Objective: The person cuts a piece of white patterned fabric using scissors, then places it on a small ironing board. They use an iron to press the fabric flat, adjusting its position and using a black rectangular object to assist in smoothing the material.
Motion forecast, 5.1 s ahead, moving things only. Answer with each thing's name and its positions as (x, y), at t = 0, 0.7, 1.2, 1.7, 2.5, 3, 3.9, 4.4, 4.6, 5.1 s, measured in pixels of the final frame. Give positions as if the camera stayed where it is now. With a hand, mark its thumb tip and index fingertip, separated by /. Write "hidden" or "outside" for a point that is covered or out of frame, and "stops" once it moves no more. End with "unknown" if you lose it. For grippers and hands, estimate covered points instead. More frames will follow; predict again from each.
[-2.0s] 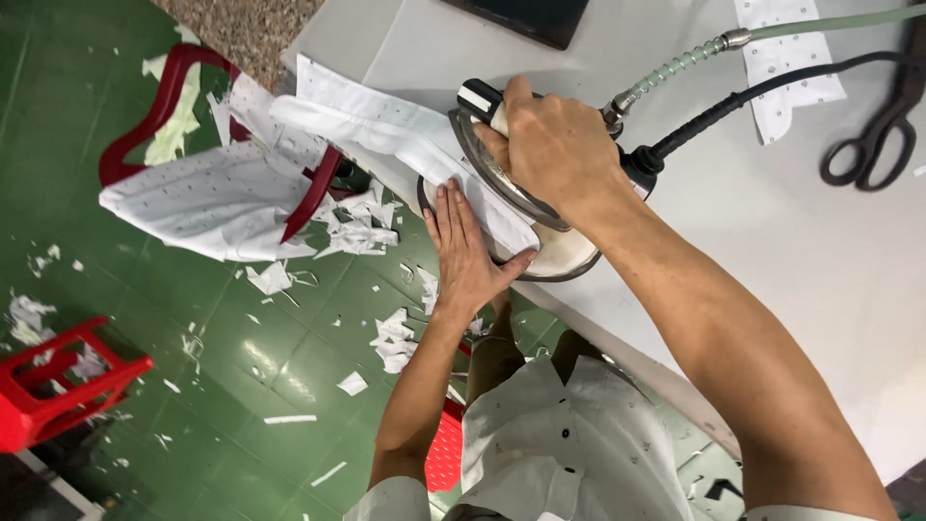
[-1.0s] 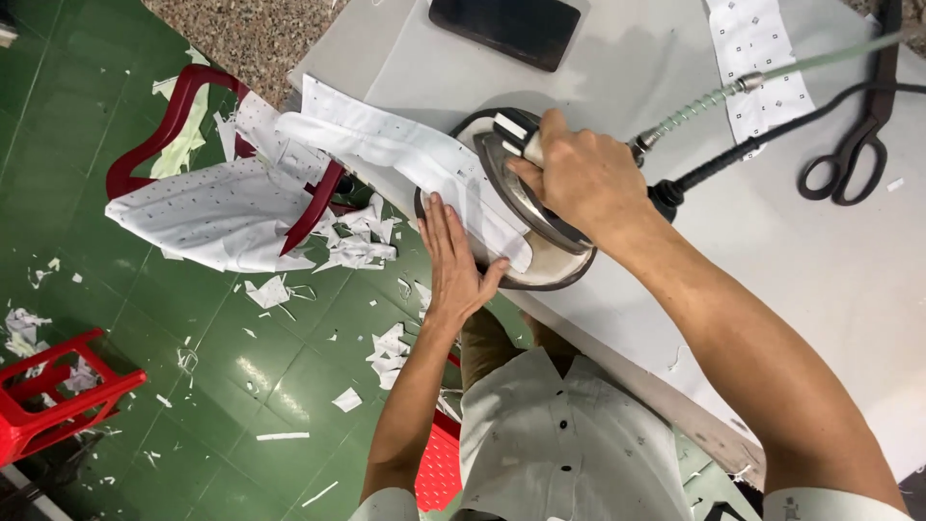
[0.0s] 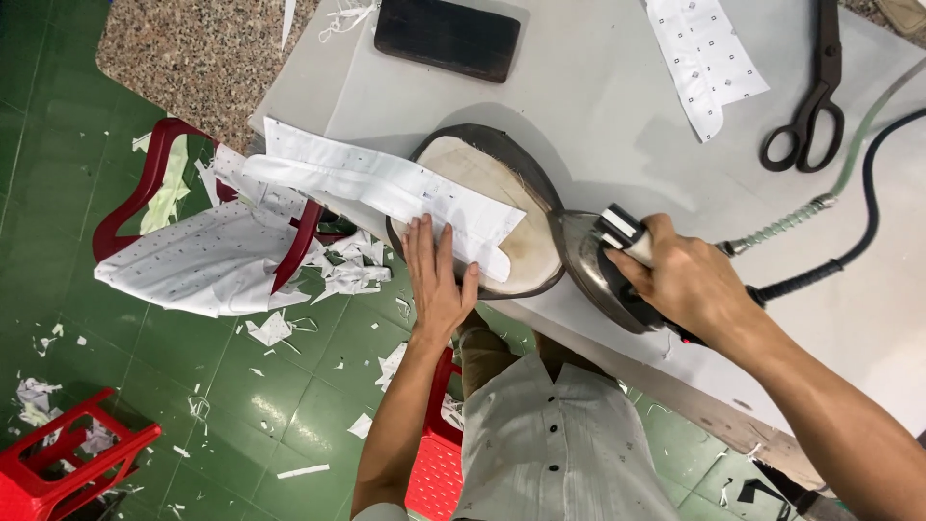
steam iron: (654, 275) (560, 196) (470, 176) (481, 174) (504, 183) (505, 181) (533, 211) (540, 217) (541, 219) (536, 246)
white patterned fabric collar piece: (385, 182) (364, 174) (364, 174) (364, 174) (364, 174) (364, 174) (370, 174) (376, 177) (374, 178) (371, 188)
left hand: (476, 265)/(448, 226) (459, 309)/(436, 275) (379, 390)/(391, 368) (466, 301)/(462, 284) (512, 306)/(506, 282) (511, 292)/(498, 249) (510, 300)/(503, 258) (510, 299)/(501, 258) (510, 300)/(501, 258) (470, 292)/(450, 244)
right hand: (613, 261)/(648, 242) (505, 197)/(526, 169) (402, 184)/(436, 144) (412, 200)/(442, 159) (446, 198)/(464, 168) (443, 198)/(465, 168) (472, 207)/(508, 186) (495, 186)/(534, 180) (497, 184)/(538, 184) (498, 214)/(535, 221)

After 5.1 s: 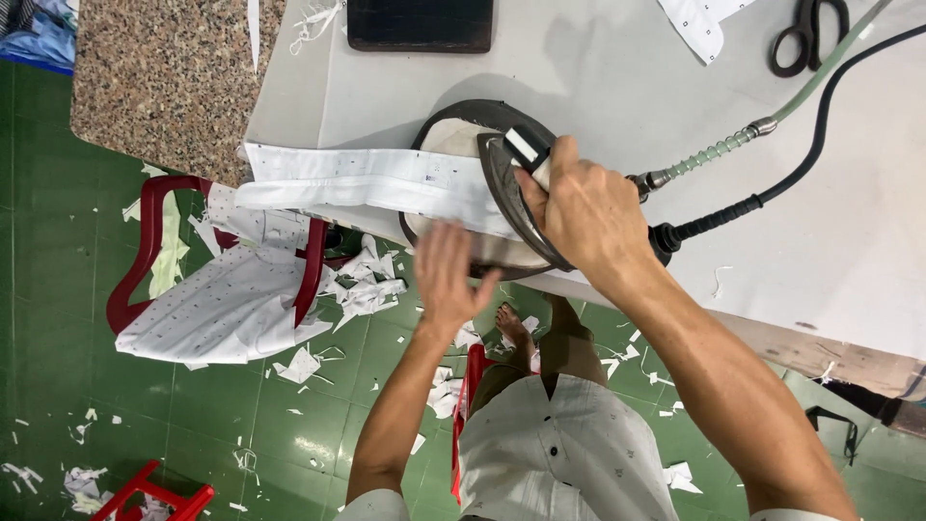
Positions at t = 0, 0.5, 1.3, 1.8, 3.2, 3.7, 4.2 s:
steam iron: (567, 203) (554, 218) (536, 199) (536, 233) (522, 228) (520, 233) (517, 234)
black rectangular block: (420, 22) (420, 22) (353, 24) (389, 317) (510, 413) (483, 417) (447, 417)
left hand: (504, 272)/(472, 227) (409, 134)/(378, 95) (367, 77)/(325, 24) (382, 345)/(428, 296) (504, 426)/(538, 377) (477, 425)/(512, 382) (441, 428)/(476, 379)
right hand: (521, 179)/(561, 177) (499, 213)/(539, 206) (464, 200)/(513, 193) (475, 222)/(518, 213) (465, 220)/(491, 186) (458, 217)/(497, 199) (458, 221)/(497, 198)

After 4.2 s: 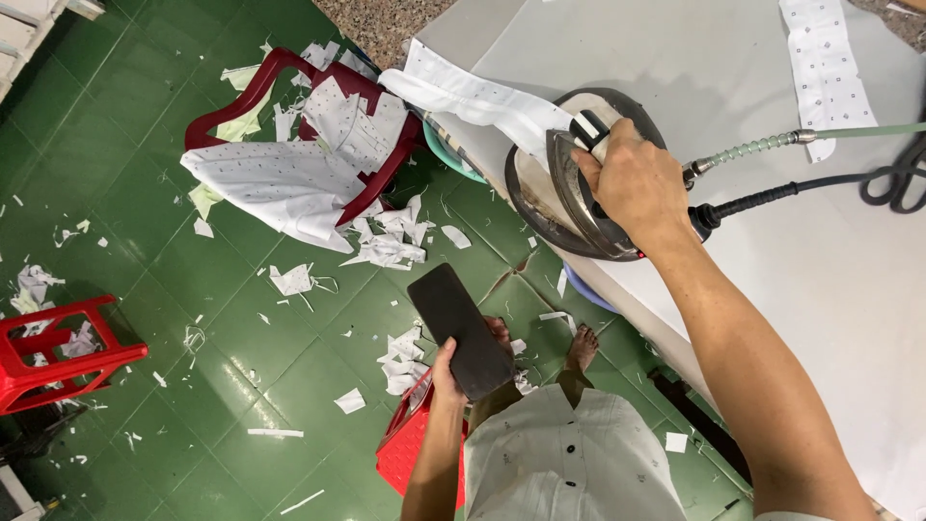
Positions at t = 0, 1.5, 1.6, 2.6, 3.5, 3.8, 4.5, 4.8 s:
steam iron: (619, 191) (624, 187) (618, 190) (636, 176) (736, 277) (827, 327) (812, 242) (778, 184)
white patterned fabric collar piece: (492, 104) (492, 104) (492, 104) (492, 104) (492, 104) (492, 104) (506, 134) (538, 167)
black rectangular block: (460, 331) (471, 323) (460, 311) (461, 272) (637, 170) (651, 185) (738, 7) (738, 7)
left hand: (451, 338)/(495, 319) (467, 328)/(503, 314) (456, 316)/(488, 301) (454, 258)/(477, 262) (648, 209)/(654, 158) (666, 218)/(667, 172) (589, 130)/(572, 93) (637, 222)/(619, 176)
right hand: (580, 156)/(619, 155) (576, 153)/(627, 157) (582, 148)/(628, 158) (579, 159)/(614, 157) (672, 290)/(693, 274) (788, 297)/(820, 300) (765, 214)/(793, 216) (736, 159)/(769, 151)

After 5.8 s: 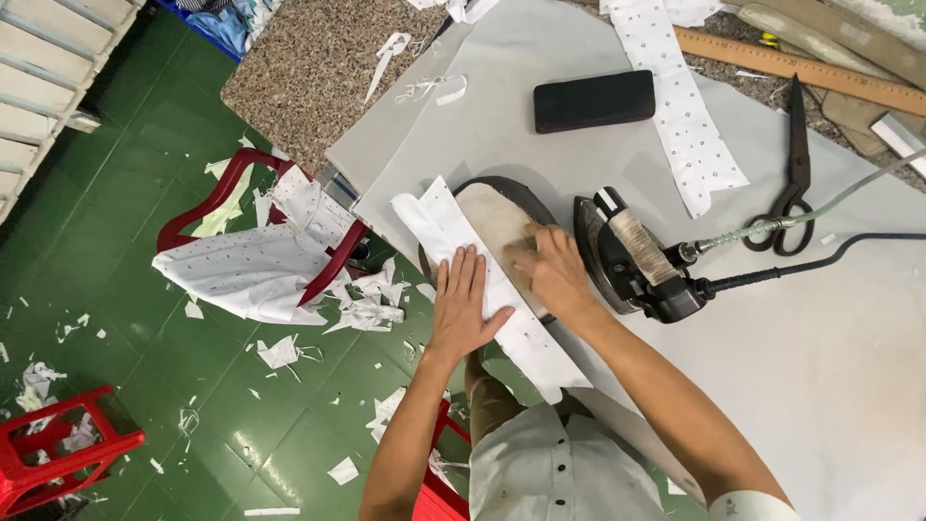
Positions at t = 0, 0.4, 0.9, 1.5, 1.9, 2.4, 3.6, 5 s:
steam iron: (637, 256) (637, 256) (637, 256) (637, 256) (630, 258) (546, 265) (531, 274) (614, 258)
left hand: (515, 308)/(486, 256) (493, 294)/(483, 255) (476, 284)/(478, 253) (495, 320)/(500, 293) (495, 294)/(492, 254) (485, 292)/(482, 260) (488, 297)/(473, 256) (507, 320)/(493, 284)
right hand: (516, 259)/(513, 256) (552, 270)/(554, 266) (505, 320)/(506, 280) (619, 312)/(653, 267) (617, 240)/(640, 212) (520, 247)/(551, 228) (505, 238)/(536, 246) (582, 235)/(613, 229)

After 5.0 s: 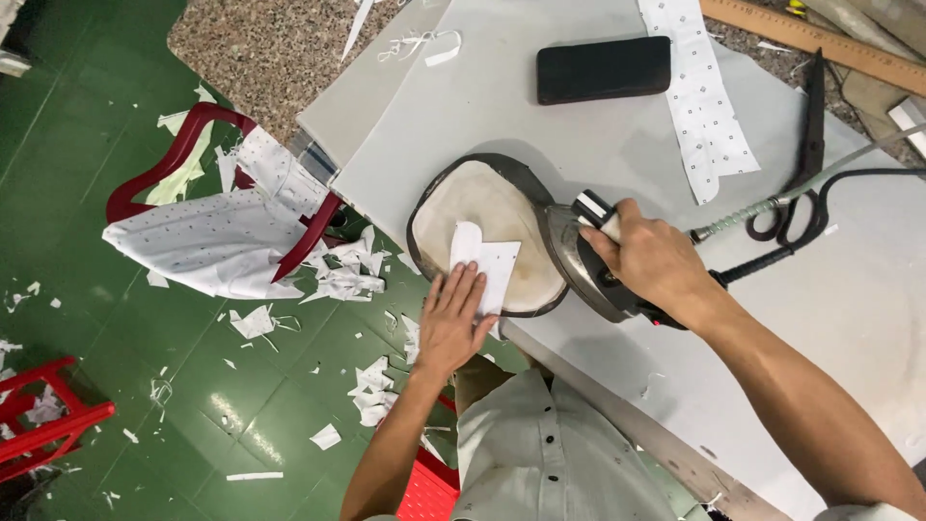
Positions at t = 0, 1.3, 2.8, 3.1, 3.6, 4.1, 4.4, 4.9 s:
steam iron: (625, 263) (589, 265) (645, 278) (655, 323) (630, 334) (556, 263) (554, 294) (548, 288)
white patterned fabric collar piece: (483, 272) (466, 265) (488, 280) (511, 307) (504, 293) (499, 295) (493, 286) (489, 286)
left hand: (500, 313)/(486, 276) (480, 288)/(475, 262) (491, 293)/(487, 251) (517, 308)/(509, 271) (496, 291)/(494, 250) (490, 288)/(490, 250) (491, 282)/(494, 237) (489, 281)/(492, 235)
right hand: (589, 234)/(620, 225) (553, 288)/(564, 250) (629, 252)/(663, 248) (629, 311)/(666, 289) (605, 315)/(637, 285) (535, 222)/(566, 239) (533, 258)/(562, 271) (524, 266)/(554, 272)

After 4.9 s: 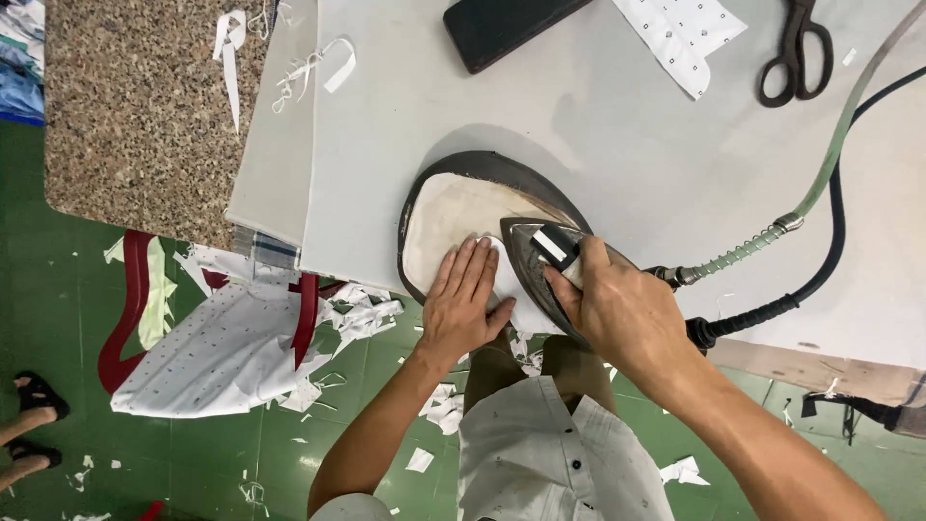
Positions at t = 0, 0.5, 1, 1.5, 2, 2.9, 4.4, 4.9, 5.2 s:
steam iron: (593, 289) (592, 282) (591, 275) (593, 267) (588, 254) (581, 251) (570, 227) (576, 234) (575, 234)
left hand: (517, 295)/(498, 248) (515, 293)/(497, 250) (527, 289)/(495, 246) (527, 286)/(495, 247) (523, 287)/(497, 248) (522, 287)/(494, 246) (520, 288)/(493, 248) (475, 276)/(464, 267) (482, 242)/(470, 241)
right hand: (555, 277)/(588, 263) (554, 271)/(586, 257) (553, 269)/(585, 254) (553, 264)/(586, 249) (555, 258)/(586, 237) (545, 247)/(581, 228) (532, 242)/(554, 208) stops

